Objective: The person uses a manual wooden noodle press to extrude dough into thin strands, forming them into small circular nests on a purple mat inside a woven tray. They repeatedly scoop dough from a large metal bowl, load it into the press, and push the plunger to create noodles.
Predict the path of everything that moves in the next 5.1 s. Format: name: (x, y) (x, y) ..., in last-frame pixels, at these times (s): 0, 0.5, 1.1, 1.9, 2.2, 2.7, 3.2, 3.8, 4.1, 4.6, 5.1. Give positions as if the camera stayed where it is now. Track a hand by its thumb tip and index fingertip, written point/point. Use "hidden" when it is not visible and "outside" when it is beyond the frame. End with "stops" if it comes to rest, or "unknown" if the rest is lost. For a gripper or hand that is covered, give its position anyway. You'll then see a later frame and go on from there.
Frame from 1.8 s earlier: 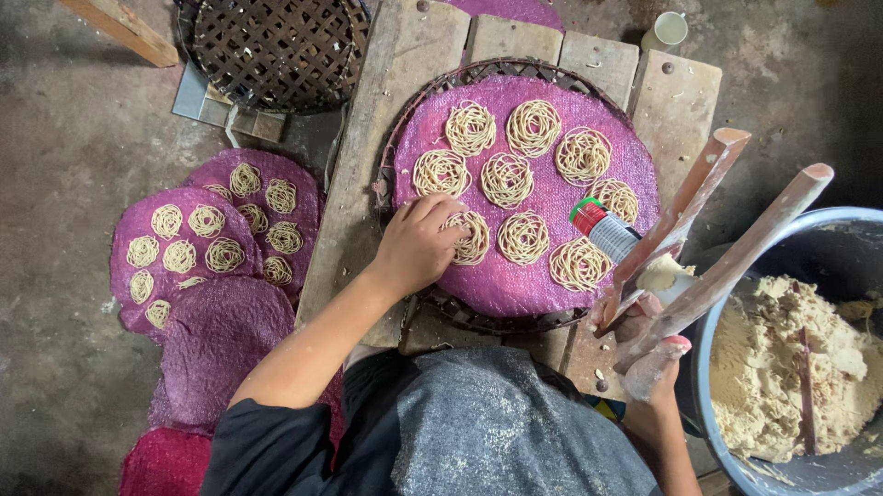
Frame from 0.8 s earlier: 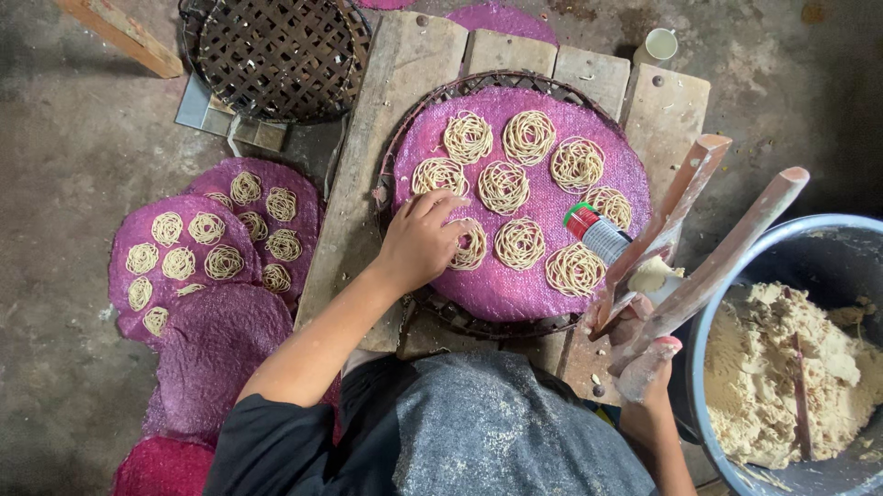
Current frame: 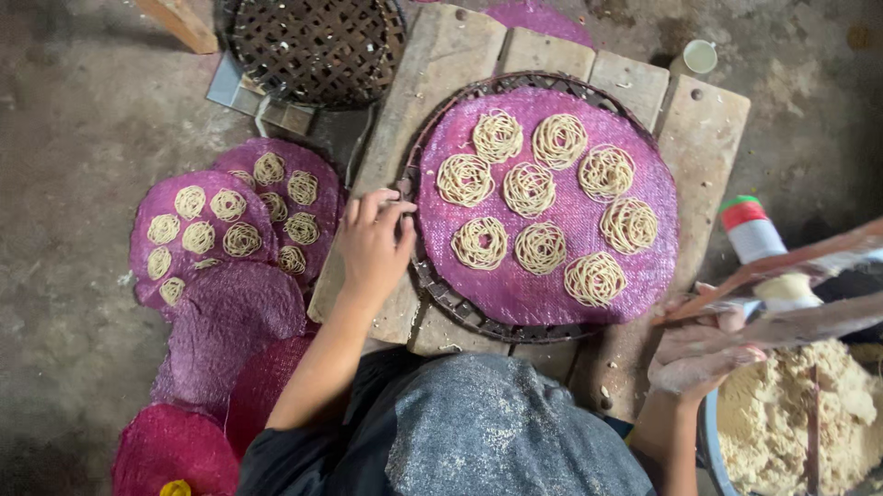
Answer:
wooden noodle press with barrel: (770, 269) (779, 188) (714, 130) (719, 107) stops
wooden press plunger handle: (807, 324) (827, 159) (679, 131) (686, 114) stops
round woven bamboo tray: (535, 207) (535, 207) (535, 207) (535, 207) (535, 207) (539, 181) (517, 201) (518, 205) (473, 140) (247, 98) (43, 292)
round purple mat with nine noodle nests: (546, 207) (546, 207) (546, 207) (521, 225) (526, 205) (517, 188) (509, 196) (496, 196) (454, 118) (239, 76) (83, 290)
left hand: (410, 220)/(407, 206) (411, 203)/(412, 189) (418, 207)/(407, 204) (399, 201)/(392, 196) (403, 195)/(396, 186) (399, 183)/(391, 177) (379, 186)/(370, 181) (348, 145)/(357, 152) (307, 191)/(325, 163) (260, 242)/(230, 213) (79, 343)/(53, 345)
right hand: (763, 364)/(698, 295) (747, 233)/(762, 220) (708, 208)/(734, 190) (644, 182)/(642, 164) (628, 146)/(629, 132) (609, 116)/(616, 103) (652, 161)/(652, 154) (665, 207)/(665, 188) (615, 186)/(612, 174) (392, 150)/(397, 131) (533, 119)/(534, 100)

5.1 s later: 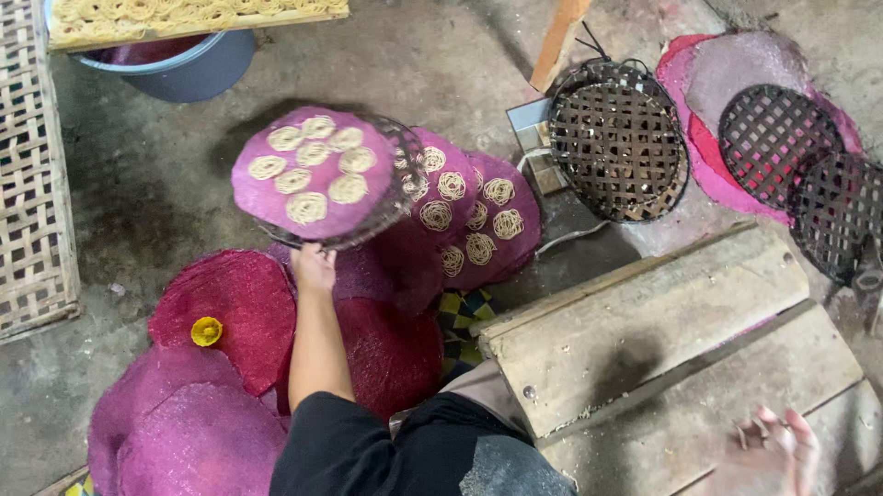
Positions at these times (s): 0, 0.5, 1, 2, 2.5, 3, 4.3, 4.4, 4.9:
wooden noodle press with barrel: outside outside outside outside hidden hidden outside (679, 466) (657, 400)
wooden press plunger handle: outside outside outside outside hidden hidden outside outside (693, 408)
round woven bamboo tray: (338, 182) (353, 161) (413, 129) (714, 489) stops
round purple mat with nine noodle nests: (313, 171) (279, 162) (286, 183) stops
round purple mat: (375, 265) (375, 265) (375, 265) (375, 265) (375, 265) (371, 264) (712, 488) (720, 491) (720, 491)
left hand: (319, 231)/(299, 212) (349, 199)/(345, 183) (406, 187)/(402, 177) (499, 301)/(504, 279) (438, 349)/(410, 306) (426, 295)/(428, 271) (734, 438)/(753, 422) (723, 348)/(782, 375) (659, 269)/(675, 309)
right hand: (784, 431)/(798, 420) (769, 428)/(784, 430) (773, 466)/(780, 468) outside unknown

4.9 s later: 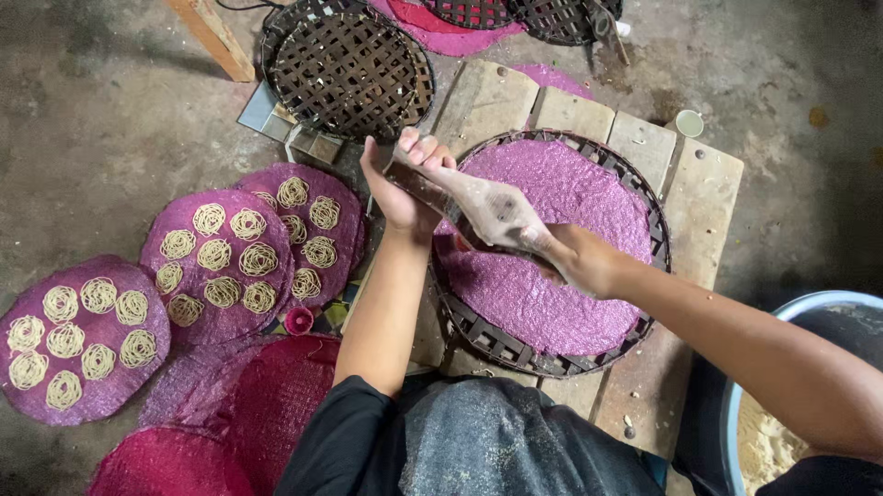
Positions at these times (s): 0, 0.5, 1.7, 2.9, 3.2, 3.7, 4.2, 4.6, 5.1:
wooden noodle press with barrel: (476, 227) (479, 220) (509, 213) (519, 148) (526, 154) (567, 172) (619, 429) (837, 401) (766, 417)
wooden press plunger handle: (498, 211) (498, 200) (535, 192) (533, 134) (545, 144) (583, 167) outside outside (874, 458)
thin wooden dough spatula: (834, 457) (834, 457) (834, 457) (834, 457) (834, 457) (834, 457) (834, 457) (834, 457) outside
left hand: (369, 137)/(404, 156) (368, 134)/(405, 151) (414, 126)/(455, 123) (419, 65)/(451, 84) (470, 97)/(515, 144) (499, 199)/(486, 177) (619, 471)/(633, 462) (781, 462)/(784, 456) (752, 449)/(762, 419)
right hand: (537, 238)/(541, 269) (534, 224)/(550, 261) (577, 210)/(561, 240) (561, 159)/(572, 179) (571, 169)/(565, 165) (584, 220)/(586, 195) outside outside outside

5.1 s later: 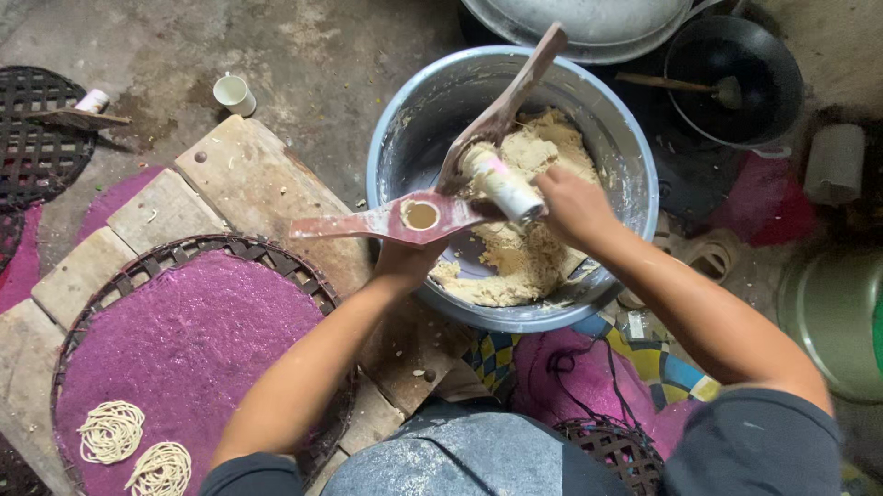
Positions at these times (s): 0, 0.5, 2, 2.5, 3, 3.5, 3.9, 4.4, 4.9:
wooden noodle press with barrel: (419, 218) (431, 237) (417, 214) (409, 187) (438, 177) (383, 178) (367, 303) (411, 307) (481, 272)
wooden press plunger handle: (483, 149) (483, 157) (482, 172) (463, 135) (484, 83) (455, 82) (482, 267) (457, 321) (532, 308)
thin wooden dough spatula: (537, 246) (539, 286) (599, 214) (591, 214) (536, 220) (538, 226) stops
left hand: (457, 233)/(440, 206) (468, 230)/(448, 194) (449, 233)/(446, 196) (449, 200)/(437, 161) (454, 181)/(441, 142) (422, 216)/(425, 198) (407, 343)/(400, 293) (439, 333)/(452, 293) (14, 370)/outside
right hand: (536, 200)/(533, 179) (566, 292)/(555, 285) (565, 227)/(564, 220) (558, 224)/(546, 208) (520, 247)/(506, 203) (528, 227)/(553, 166) (477, 289)/(476, 217) (471, 368)/(461, 260) (462, 360)/(455, 313)

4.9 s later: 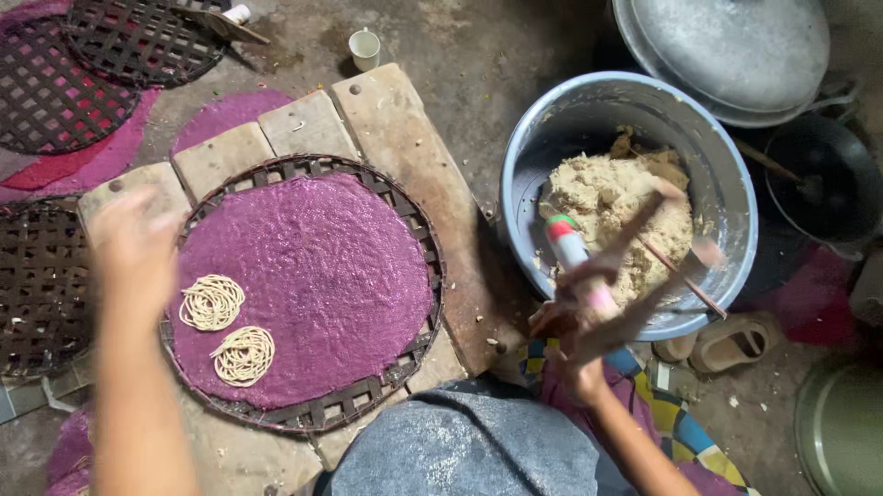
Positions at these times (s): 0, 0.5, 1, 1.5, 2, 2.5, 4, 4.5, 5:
wooden noodle press with barrel: (586, 276) (661, 297) (673, 299) (678, 292) (675, 312) (675, 296) (519, 223) (333, 295) (305, 274)
wooden press plunger handle: (628, 320) (683, 341) (689, 336) (693, 332) (687, 360) (678, 339) (555, 259) (366, 261) (322, 253)
round woven bamboo tray: (304, 295) (304, 295) (304, 295) (304, 295) (304, 295) (324, 297) (348, 234) (332, 237) (332, 237)
round purple mat: (299, 289) (299, 289) (299, 289) (299, 289) (299, 289) (320, 293) (349, 232) (336, 236) (336, 236)
left hand: (179, 225)/(158, 194) (142, 373)/(133, 362) (153, 354)/(149, 340) (168, 339)/(165, 316) (176, 311)/(168, 290) (193, 259)/(183, 232) (287, 336)/(269, 294) (182, 219)/(215, 209) (178, 217)/(193, 214)
right hand: (544, 348)/(548, 305) (588, 349)/(610, 318) (603, 338)/(605, 328) (600, 324)/(609, 315) (595, 332)/(631, 306) (598, 342)/(627, 315) (498, 323)/(502, 302) (424, 271)/(415, 300) (357, 266)/(394, 296)

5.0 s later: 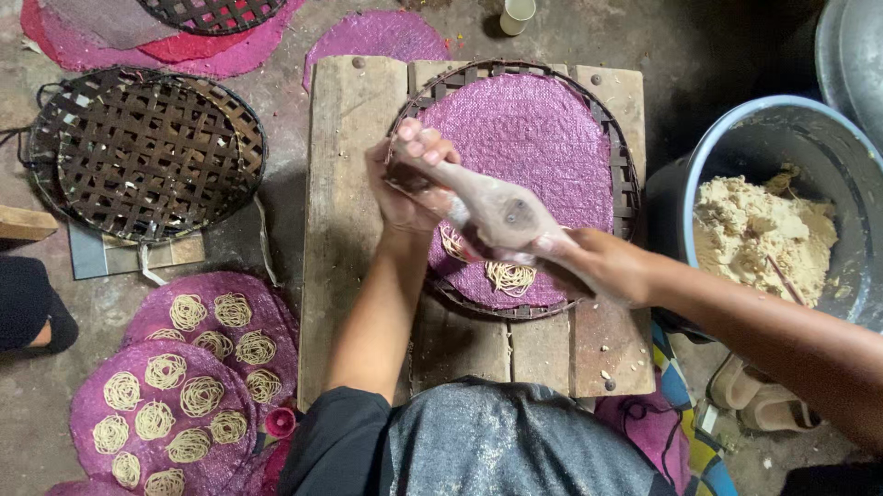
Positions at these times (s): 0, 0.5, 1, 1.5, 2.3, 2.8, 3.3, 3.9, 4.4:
wooden noodle press with barrel: (486, 231) (494, 216) (499, 204) (561, 224) (626, 193) (626, 181) (636, 175) (551, 195) (542, 185)
wooden press plunger handle: (510, 215) (518, 204) (521, 198) (595, 207) (648, 182) (646, 170) (660, 171) (572, 188) (559, 175)
left hand: (381, 138)/(401, 140) (384, 127)/(409, 131) (473, 188)/(473, 201) (458, 134)/(512, 121) (526, 59)/(565, 92) (531, 51)/(576, 74) (569, 143)/(570, 148) (451, 87)/(490, 122) (444, 83)/(480, 119)
right hand: (542, 238)/(555, 277) (546, 228)/(554, 257) (552, 226)/(537, 221) (626, 233)/(599, 262) (669, 208)/(650, 235) (671, 195)/(656, 228) (686, 195)/(658, 197) (601, 210)/(584, 217) (590, 199)/(580, 201)

